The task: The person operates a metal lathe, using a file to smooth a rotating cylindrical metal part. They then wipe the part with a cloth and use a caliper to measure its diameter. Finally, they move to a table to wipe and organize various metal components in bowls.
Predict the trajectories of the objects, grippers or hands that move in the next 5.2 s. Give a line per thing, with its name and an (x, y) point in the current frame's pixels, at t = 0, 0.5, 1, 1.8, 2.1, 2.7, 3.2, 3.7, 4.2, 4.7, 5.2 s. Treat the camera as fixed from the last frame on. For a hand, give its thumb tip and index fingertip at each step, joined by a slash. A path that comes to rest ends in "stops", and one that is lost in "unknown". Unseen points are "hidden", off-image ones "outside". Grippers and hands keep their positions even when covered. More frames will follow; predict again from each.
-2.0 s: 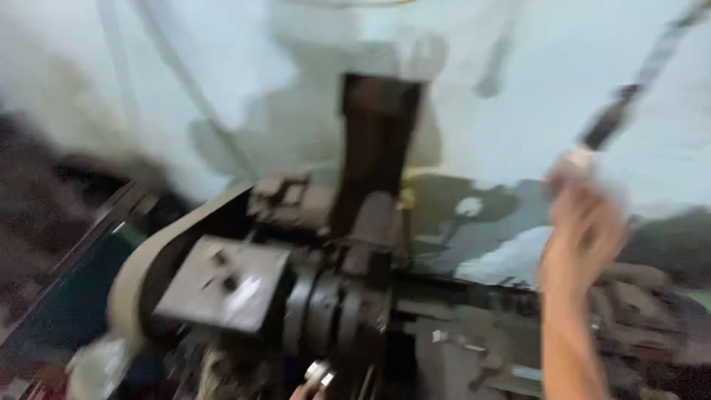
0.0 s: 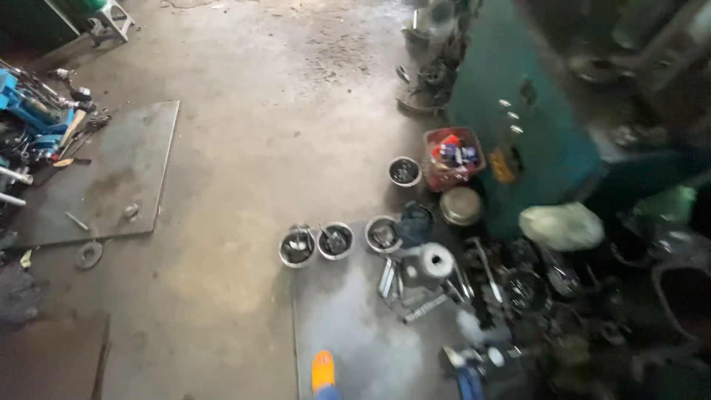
shiny steel connecting rod: hidden hidden (365, 303) (338, 290) (346, 274) (343, 272) (350, 265) (404, 245) (402, 253) stops
small silver bearing ring: hidden hidden hidden hidden hidden (347, 259) (346, 257) (357, 248) (365, 273) (372, 275) hidden
short steel crank pin: hidden hidden (406, 341) (387, 274) (382, 254) stops

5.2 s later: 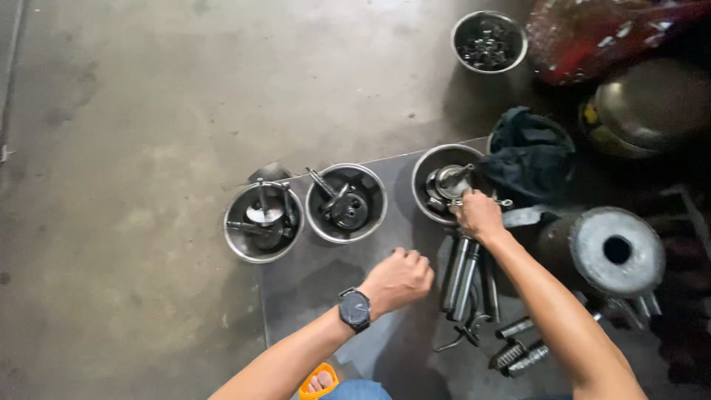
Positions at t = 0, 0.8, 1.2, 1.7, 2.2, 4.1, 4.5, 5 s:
dark crankshaft half with long shaft: (331, 196) (331, 196) (331, 196) (338, 200) (349, 191) (380, 258) stops
dark round crankshaft half: (349, 211) (349, 211) (349, 211) (354, 218) (367, 211) (436, 240) stops
dark teal cloth: (527, 158) (527, 158) (527, 158) (527, 158) (527, 158) (608, 118) (684, 131) (687, 96)
dark grey rag: hidden hidden hidden hidden hidden hidden (604, 223) (471, 314)
left hand: (417, 281)/(413, 277) (338, 291)/(343, 292) (346, 295)/(354, 296) (338, 192)/(329, 197) (346, 185)/(338, 192) (316, 285)/(318, 269) (517, 223)/(480, 143) (421, 324)/(431, 307)
right hand: (453, 208)/(467, 200) (392, 273)/(399, 267) (393, 288)/(400, 281) (375, 239)/(373, 215) (366, 224)/(369, 212) (606, 126)/(624, 123) outside (660, 82)/outside

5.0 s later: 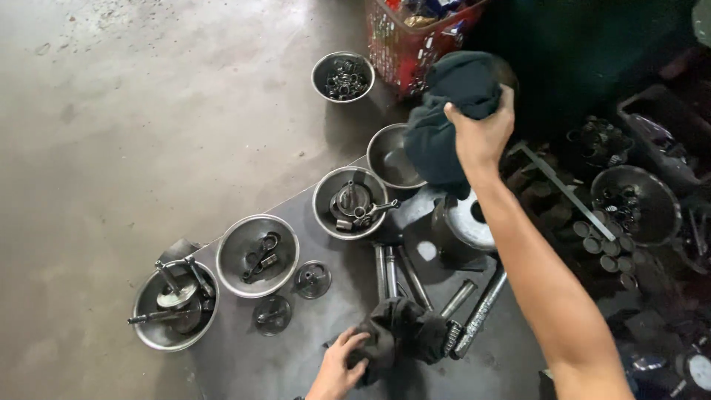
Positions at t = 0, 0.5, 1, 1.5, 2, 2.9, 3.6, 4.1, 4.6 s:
dark teal cloth: (453, 117) (409, 171) (420, 173) stops
dark grey rag: (394, 336) (396, 356) (396, 356) (396, 356) (396, 344) (398, 337) (405, 320) (431, 303) (439, 310)
dark steel connecting rod: (259, 258) (259, 258) (259, 258) (259, 258) (259, 258) (259, 258) (259, 258) (259, 258) (280, 247)
left hand: (361, 361)/(365, 341) (344, 362)/(336, 340) (347, 355)/(341, 337) (350, 352)/(347, 337) (372, 363)/(371, 350) (366, 331)/(367, 307) (384, 352)/(388, 333) (414, 297)/(414, 288) (290, 249)/(287, 248)
right hand: (447, 105)/(481, 85) (421, 164)/(441, 145) (385, 227)/(385, 236) (370, 228)/(366, 231) (433, 331)/(427, 318) (453, 319)/(449, 312) (429, 300)/(420, 291) (470, 318)/(462, 275) (492, 308)/(477, 289)

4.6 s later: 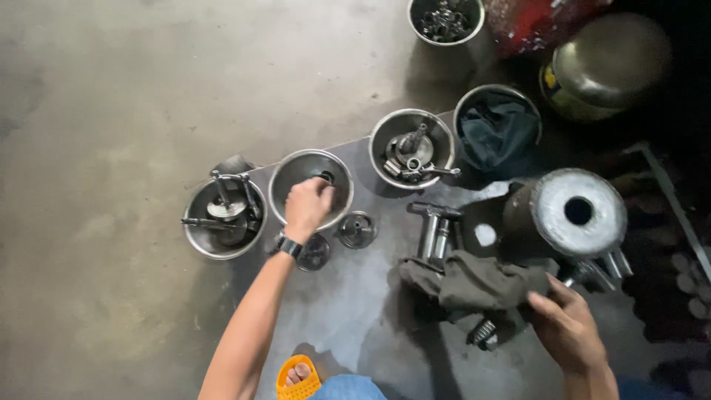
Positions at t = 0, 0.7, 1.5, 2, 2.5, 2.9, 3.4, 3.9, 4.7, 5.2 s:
dark grey rag: (478, 284) (461, 288) (423, 253) (438, 244) (442, 232) (429, 256) (427, 251) (438, 269) (417, 281) (424, 261)
dark steel connecting rod: (323, 181) (313, 191) (346, 219) (382, 248) (409, 241) (416, 264) (413, 258) (429, 252) (424, 254) (422, 256)
left hand: (331, 187)/(327, 185) (302, 201)/(300, 198) (401, 263)/(399, 265) (364, 244)/(386, 246) (399, 252)/(406, 252) (416, 267)/(416, 269) (408, 263)/(412, 266) (419, 266)/(416, 257) (401, 269)/(400, 260) (411, 272)/(401, 271)
right hand: (535, 296)/(522, 273) (503, 307)/(505, 272) (412, 217)/(416, 214) (478, 219)/(463, 204) (432, 239)/(455, 200) (433, 208)/(438, 223) (408, 233)/(411, 211) (434, 247)/(431, 233) (415, 279)/(412, 265) (431, 247)/(424, 243)

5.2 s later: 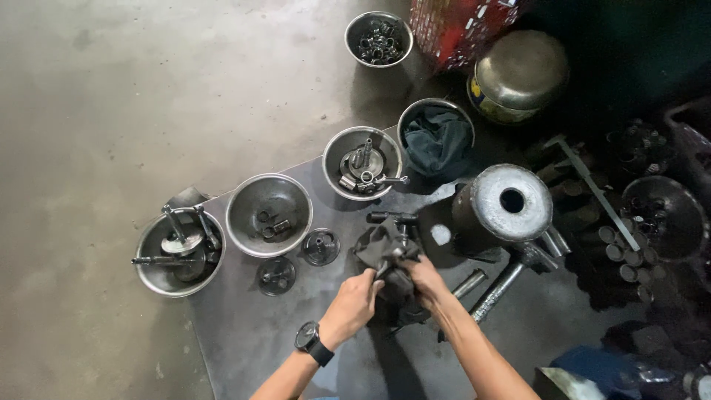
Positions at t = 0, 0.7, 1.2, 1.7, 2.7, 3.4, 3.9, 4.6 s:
dark grey rag: (392, 270) (387, 282) (388, 284) (379, 279) (377, 267) (457, 199) stops
dark steel connecting rod: (387, 264) (356, 257) (369, 279) (318, 251) (333, 250) hidden hidden hidden
clear plastic bag with pink-and-white contents: hidden hidden hidden hidden (705, 119) (705, 119) (666, 115) (671, 87)
left hand: (381, 283)/(371, 283) (354, 255)/(360, 247) (359, 279)/(372, 265) (338, 249)/(323, 241) (337, 252)/(336, 238) (470, 209)/(465, 155) (406, 230)/(415, 194) (462, 202)/(459, 194)
right hand: (397, 256)/(391, 254) (414, 275)/(407, 253) (411, 274)/(406, 260) (412, 275)/(407, 262) (397, 285)/(388, 255) (575, 140)/(589, 136) (636, 126)/(681, 105) outside

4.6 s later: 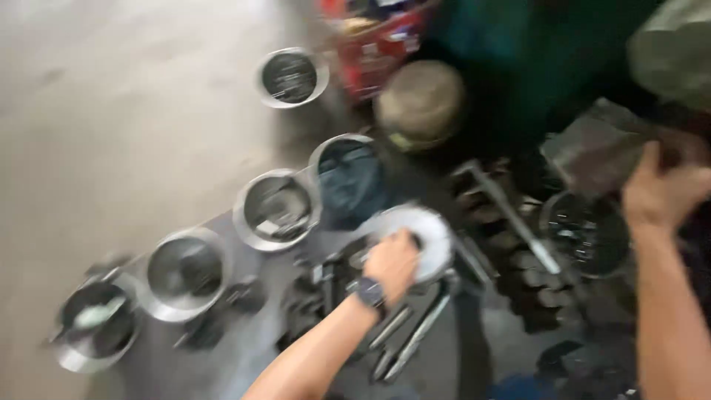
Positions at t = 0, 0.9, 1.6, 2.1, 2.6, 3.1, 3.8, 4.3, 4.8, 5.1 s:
dark grey rag: (314, 306) (329, 358) outside (340, 393) stops
dark steel connecting rod: hidden hidden hidden (287, 354) (282, 336) (314, 305) (316, 297) (303, 303) (282, 343) (282, 348)
clear plastic bag with pink-and-white contents: (600, 150) (292, 310) (295, 304) (345, 309) (337, 313) (338, 314) (344, 312) (336, 310) (309, 324) (315, 334)
left hand: (404, 263)/(402, 255) (347, 342)/(325, 283) outside/(340, 349) (301, 363)/(297, 346) (299, 333)/(298, 325) (329, 302)/(327, 299) (330, 297)/(328, 300) (319, 294)/(316, 296) (270, 306)/(279, 301) (293, 320)/(300, 303)
right hand: (652, 155)/(664, 145) (361, 258)/(359, 255) (347, 273)/(338, 269) (398, 294)/(385, 286) (365, 308)/(383, 326) (336, 306)/(340, 299) (336, 310)/(335, 306) (340, 295)/(334, 283) (348, 304)/(339, 296) (344, 321)/(337, 302)

